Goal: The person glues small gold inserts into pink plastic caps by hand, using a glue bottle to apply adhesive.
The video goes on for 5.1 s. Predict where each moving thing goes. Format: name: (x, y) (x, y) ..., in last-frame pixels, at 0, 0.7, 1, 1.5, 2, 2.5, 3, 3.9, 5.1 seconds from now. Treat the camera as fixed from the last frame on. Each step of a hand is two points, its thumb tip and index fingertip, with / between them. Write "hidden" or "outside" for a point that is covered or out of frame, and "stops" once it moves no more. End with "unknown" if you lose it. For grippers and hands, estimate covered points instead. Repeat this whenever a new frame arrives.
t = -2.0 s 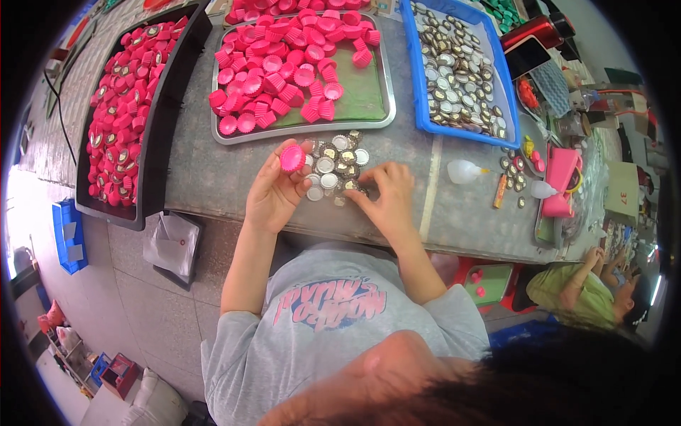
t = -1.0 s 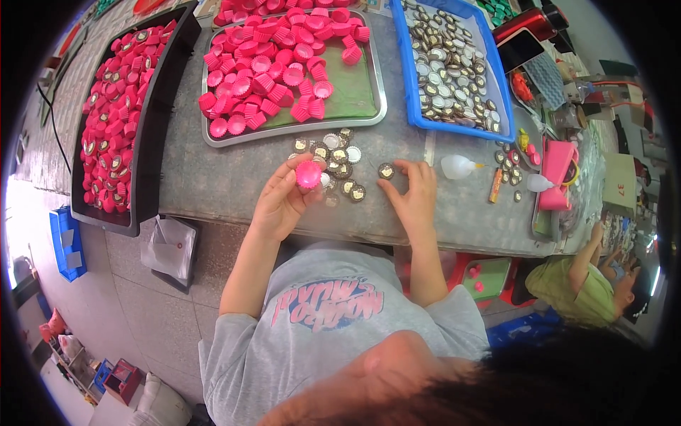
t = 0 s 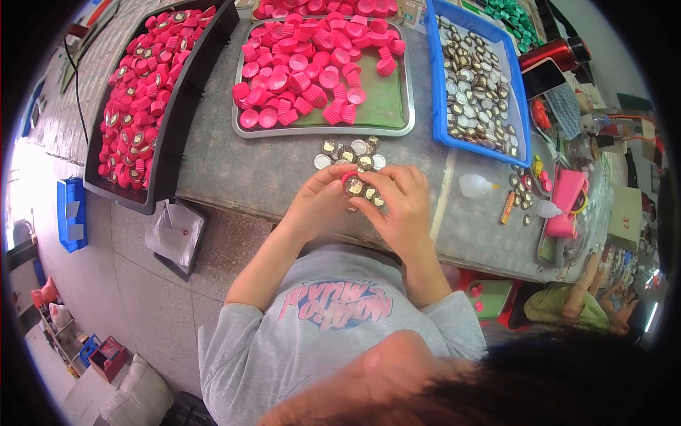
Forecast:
white glue bottle with yellow nozzle: (477, 185) (477, 185) (477, 185) (477, 185) (477, 185) (487, 189) (461, 182) (403, 187) (387, 219)
pink plastic cap: hidden hidden hidden hidden hidden hidden (295, 123) (347, 177) (348, 180)
left hand: (338, 180)/(353, 166) (349, 185)/(353, 163) (358, 198)/(363, 167) (340, 180)/(347, 160) (284, 115)/(273, 98) (284, 120)/(275, 111) (299, 132)/(292, 116) (330, 166)/(348, 159) (330, 166)/(354, 171)
right hand: (360, 200)/(369, 176) (362, 194)/(367, 167) (366, 192)/(360, 174) (359, 188)/(361, 169) (488, 193)/(508, 194) (476, 184)/(484, 175) (448, 181)/(458, 169) (385, 202)/(395, 175) (358, 227)/(393, 203)

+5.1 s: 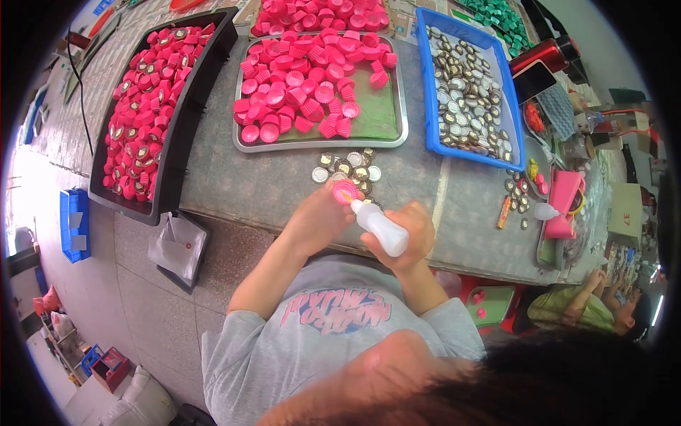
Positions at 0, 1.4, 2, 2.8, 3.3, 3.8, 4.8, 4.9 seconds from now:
white glue bottle with yellow nozzle: (381, 227) (465, 190) stops
pink plastic cap: (345, 192) (312, 168) (329, 184) (346, 196) (348, 192) (358, 196) hidden hidden
round gold insert: hidden (373, 210) (392, 201) (350, 197) (352, 194) (357, 200) hidden hidden
left hand: (328, 178)/(351, 182) (295, 165)/(310, 150) (310, 176)/(328, 165) (332, 182)/(352, 181) (341, 186)/(358, 175) (356, 204)/(363, 179) (216, 111)/(219, 97) (277, 120)/(273, 107)
right hand: (355, 236)/(388, 212) (380, 220)/(398, 204) (392, 213)/(404, 196) (356, 210)/(362, 187) (360, 207)/(365, 188) (363, 203)/(363, 187) (479, 203)/(497, 197) (480, 197)/(499, 193)

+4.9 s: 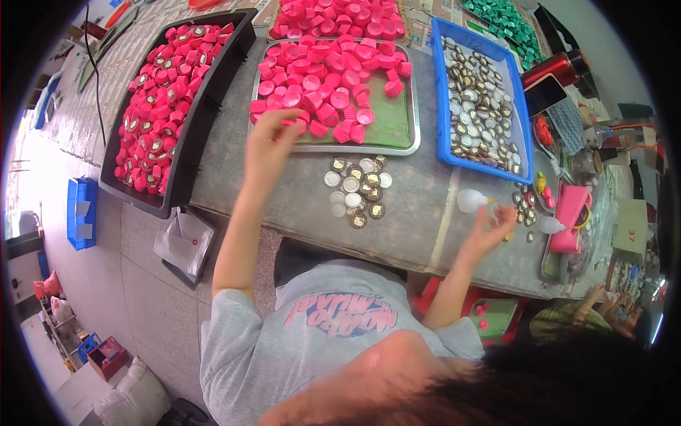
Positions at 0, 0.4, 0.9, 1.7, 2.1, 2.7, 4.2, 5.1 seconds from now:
white glue bottle with yellow nozzle: (472, 200) (480, 203) (393, 204) (430, 209) (399, 220) (393, 221) (469, 199) (469, 199)
pink plastic cap: (318, 129) (322, 131) (362, 194) (354, 190) (355, 193) (355, 194) (328, 170) (343, 183)
left hand: (292, 122)/(289, 109) (327, 148)/(323, 133) (363, 210)/(358, 166) (349, 191)/(350, 167) (356, 197)/(357, 176) (355, 200)/(353, 179) (324, 180)/(328, 151) (339, 192)/(343, 164)
right hand: (488, 208)/(507, 205) (466, 199)/(477, 189) (387, 216)/(386, 192) (418, 218)/(441, 201) (375, 227)/(410, 208) (368, 226)/(400, 209) (427, 201)/(432, 189) (406, 213)/(405, 194)

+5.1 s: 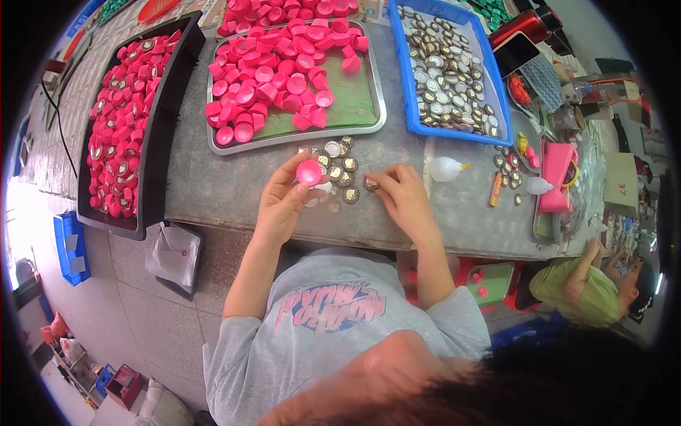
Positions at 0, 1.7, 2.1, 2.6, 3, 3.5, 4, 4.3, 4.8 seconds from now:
pink plastic cap: (309, 173) (332, 183) (329, 179) (340, 179) (376, 178) (379, 172) (248, 129) (171, 112) hidden
round gold insert: (371, 183) (335, 185) (329, 182) hidden hidden hidden hidden (172, 115) hidden
left hand: (306, 183)/(306, 153) (325, 193)/(332, 169) (326, 187)/(329, 164) (335, 189)/(338, 165) (369, 187)/(376, 164) (372, 187)/(381, 162) (352, 190)/(363, 168) (176, 126)/(167, 114) (230, 115)/(217, 106)
right hand: (381, 192)/(378, 173) (340, 199)/(349, 176) (337, 191)/(343, 165) (340, 186)/(333, 168) (374, 183)/(364, 168) (379, 173)/(371, 165) (356, 182)/(349, 168) (434, 215)/(396, 180) (522, 319)/(440, 355)

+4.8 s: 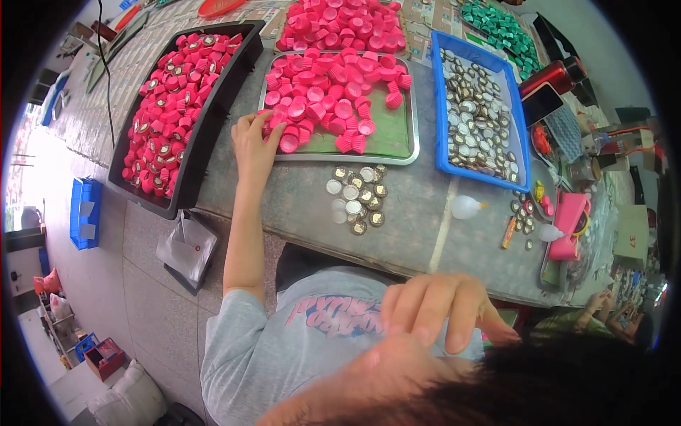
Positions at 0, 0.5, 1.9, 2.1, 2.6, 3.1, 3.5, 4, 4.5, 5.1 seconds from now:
white glue bottle with yellow nozzle: (466, 207) (466, 207) (387, 212) (412, 211) (400, 232) (392, 232) (399, 231) (463, 201) stops
pink plastic cap: hidden hidden (360, 206) (357, 205) (358, 203) (357, 203) (354, 201) (339, 189) stops
left hand: (280, 124)/(270, 112) (287, 126)/(274, 110) (359, 212)/(366, 193) (348, 204)/(361, 187) (341, 196)/(361, 189) (346, 196)/(359, 190) (348, 201)/(352, 188) (337, 201)/(338, 178) (336, 198)/(333, 169) (335, 198)/(333, 171)
right hand: (521, 337)/(448, 351) (523, 331)/(454, 336) (381, 220)/(387, 202) (398, 221)/(410, 204) (377, 240)/(409, 221) (370, 237)/(400, 220) (382, 236)/(410, 220) (454, 204)/(466, 196) (525, 258)/(510, 223) (535, 422)/(506, 404)

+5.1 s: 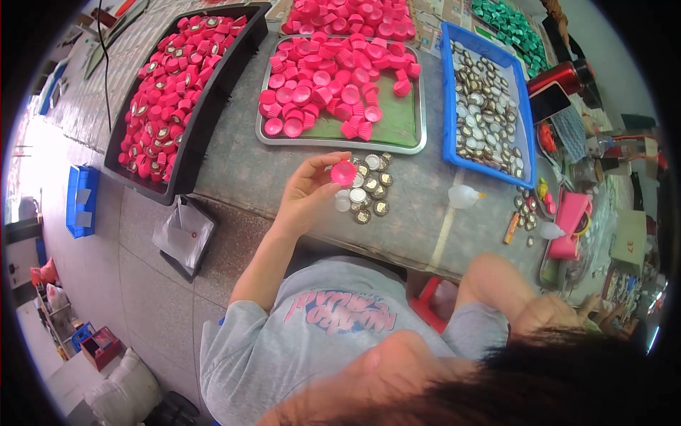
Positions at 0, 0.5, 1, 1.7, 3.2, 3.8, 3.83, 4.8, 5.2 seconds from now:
pink plastic cap: (344, 173) (331, 171) (336, 173) (358, 190) (363, 192) (368, 194) (368, 193) (330, 147) hidden
round gold insert: hidden (385, 179) (400, 189) (395, 195) (366, 194) (367, 199) (367, 197) hidden hidden
left hand: (338, 186)/(336, 159) (326, 183)/(324, 155) (332, 184)/(332, 156) (347, 192)/(355, 170) (361, 196)/(369, 177) (365, 204)/(372, 178) (366, 203)/(372, 177) (318, 157)/(318, 138) (282, 93)/(280, 79)
right hand: (540, 418)/(513, 400) (410, 192)/(399, 181) (404, 203)/(410, 185) (394, 208)/(405, 189) (370, 209)/(378, 187) (374, 201)/(369, 185) (373, 200)/(369, 185) (398, 196)/(404, 176) (475, 197)/(501, 194)

